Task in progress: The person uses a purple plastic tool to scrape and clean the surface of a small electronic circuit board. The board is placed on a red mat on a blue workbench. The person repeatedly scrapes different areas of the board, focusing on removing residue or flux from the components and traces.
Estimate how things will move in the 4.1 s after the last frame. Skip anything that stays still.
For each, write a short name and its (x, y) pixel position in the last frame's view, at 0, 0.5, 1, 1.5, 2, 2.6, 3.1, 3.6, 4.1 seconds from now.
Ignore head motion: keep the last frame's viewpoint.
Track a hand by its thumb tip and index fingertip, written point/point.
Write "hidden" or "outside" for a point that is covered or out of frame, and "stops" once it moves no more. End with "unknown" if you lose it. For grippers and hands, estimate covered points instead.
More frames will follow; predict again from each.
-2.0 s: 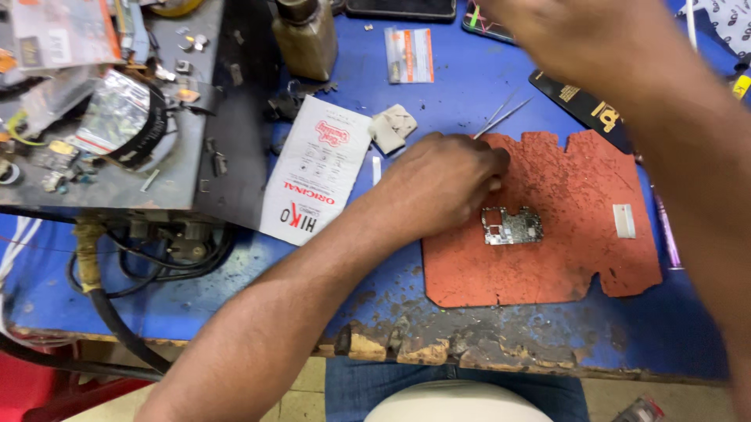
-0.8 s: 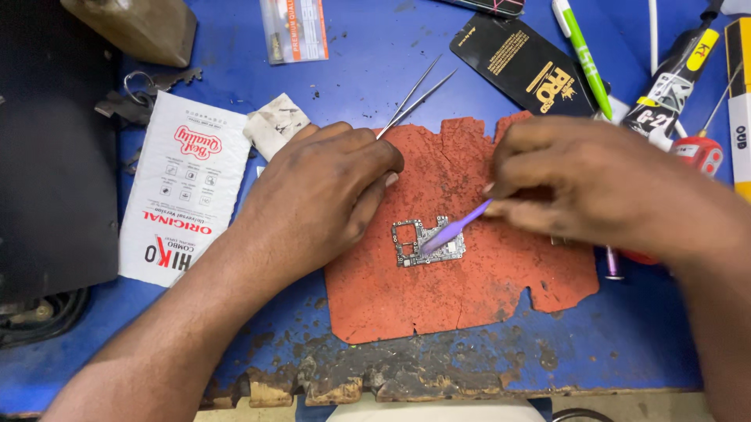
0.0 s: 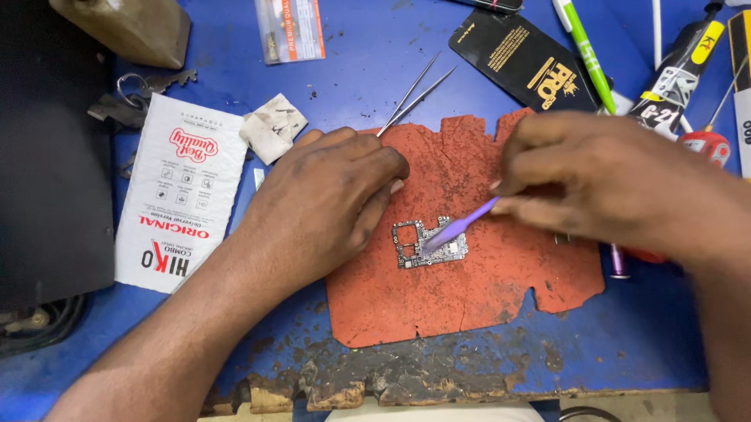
purple plastic brush: (460, 224) (450, 240) (470, 230) (485, 225) (486, 225) (480, 221) (447, 237) (437, 240) (448, 241)
right hand: (503, 223)/(503, 199) (510, 231)/(507, 207) (519, 225)/(521, 198) (521, 226)/(521, 197) (523, 225)/(520, 196) (520, 221)/(516, 194) (500, 225)/(504, 200) (491, 231)/(499, 205) (486, 238)/(490, 215)

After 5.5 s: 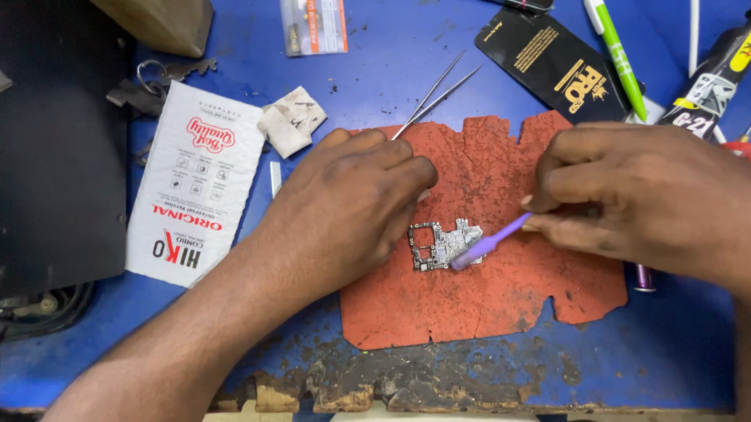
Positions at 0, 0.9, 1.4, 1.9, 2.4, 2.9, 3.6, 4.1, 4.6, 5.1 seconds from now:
purple plastic brush: (490, 241) (489, 224) (469, 225) (473, 225) (501, 226) (474, 225) (495, 232) (470, 236) (491, 234) (460, 246)
right hand: (527, 239)/(531, 210) (528, 222)/(536, 196) (523, 222)/(534, 198) (526, 227)/(532, 201) (538, 223)/(541, 194) (529, 223)/(534, 193) (535, 224)/(545, 194) (527, 233)/(526, 205) (531, 232)/(534, 202) (522, 239)/(521, 214)

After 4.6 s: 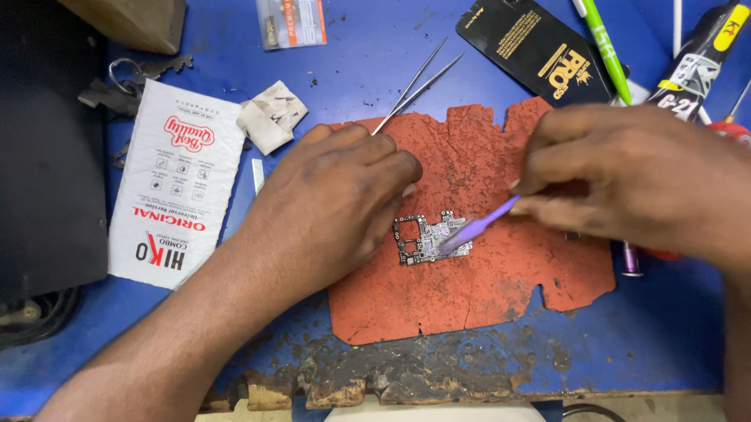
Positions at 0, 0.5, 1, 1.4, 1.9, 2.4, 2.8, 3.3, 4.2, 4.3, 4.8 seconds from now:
purple plastic brush: (479, 225) (448, 238) (483, 223) (478, 224) (453, 235) (487, 220) (475, 222) (461, 232) (443, 216) (455, 216) (469, 212)
right hand: (519, 222)/(521, 191) (510, 229)/(508, 204) (520, 223)/(523, 194) (518, 223)/(521, 194) (510, 230)/(511, 200) (524, 217)/(524, 188) (517, 222)/(520, 194) (515, 223)/(519, 193) (500, 217)/(514, 191) (509, 216)/(519, 190) (511, 215)/(521, 189)

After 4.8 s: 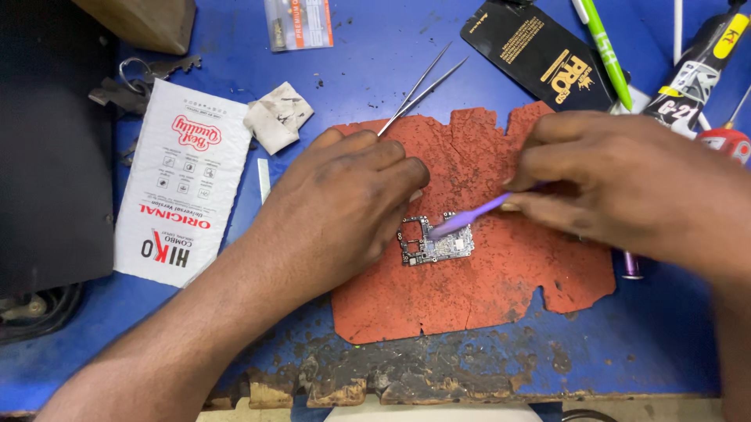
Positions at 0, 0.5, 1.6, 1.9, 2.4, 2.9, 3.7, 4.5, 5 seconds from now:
purple plastic brush: (469, 215) (447, 215) (480, 218) (469, 230) (486, 220) (467, 237) (470, 232) (471, 236) (434, 239)
right hand: (511, 217)/(521, 192) (501, 216)/(510, 189) (526, 211)/(536, 185) (521, 218)/(525, 188) (524, 219)/(531, 189) (520, 226)/(521, 198) (514, 228)/(520, 198) (507, 237)/(515, 208) (491, 241)/(501, 215)

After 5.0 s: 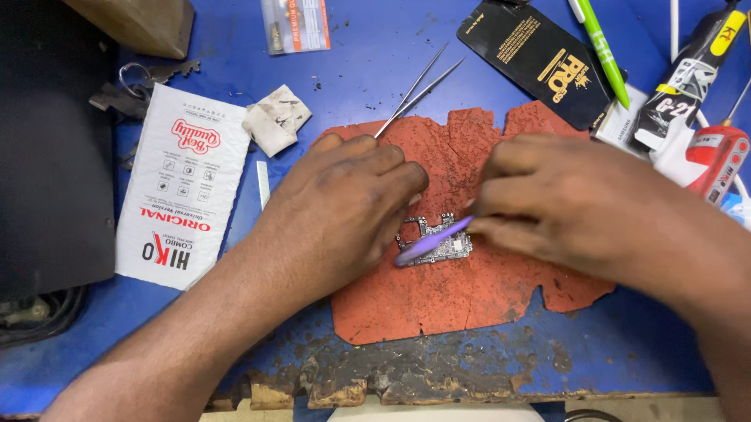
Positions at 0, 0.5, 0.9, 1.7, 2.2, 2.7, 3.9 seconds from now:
purple plastic brush: (434, 239) (442, 242) (449, 238) (452, 242) (494, 230) (463, 244) (477, 222)
right hand: (491, 241)/(501, 216) (500, 238)/(509, 213) (502, 238)/(508, 211) (509, 238)/(512, 214) (527, 226)/(528, 198) (520, 235)/(517, 210) (518, 227)/(519, 199)

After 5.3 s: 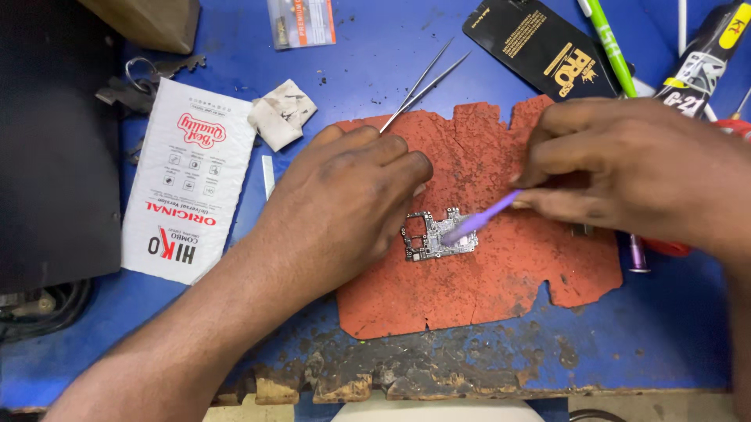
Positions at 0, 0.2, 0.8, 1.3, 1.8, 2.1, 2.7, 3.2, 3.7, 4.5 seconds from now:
purple plastic brush: (481, 217) (461, 233) (447, 239) (486, 215) (449, 228) (461, 220) (492, 214) (463, 226) (465, 223) (459, 221)
right hand: (515, 217)/(520, 190) (514, 225)/(517, 196) (511, 231)/(511, 205) (520, 212)/(523, 186) (505, 224)/(514, 198) (513, 222)/(515, 198) (522, 210)/(529, 187) (517, 220)/(521, 195) (512, 226)/(515, 196) (516, 214)/(522, 189)

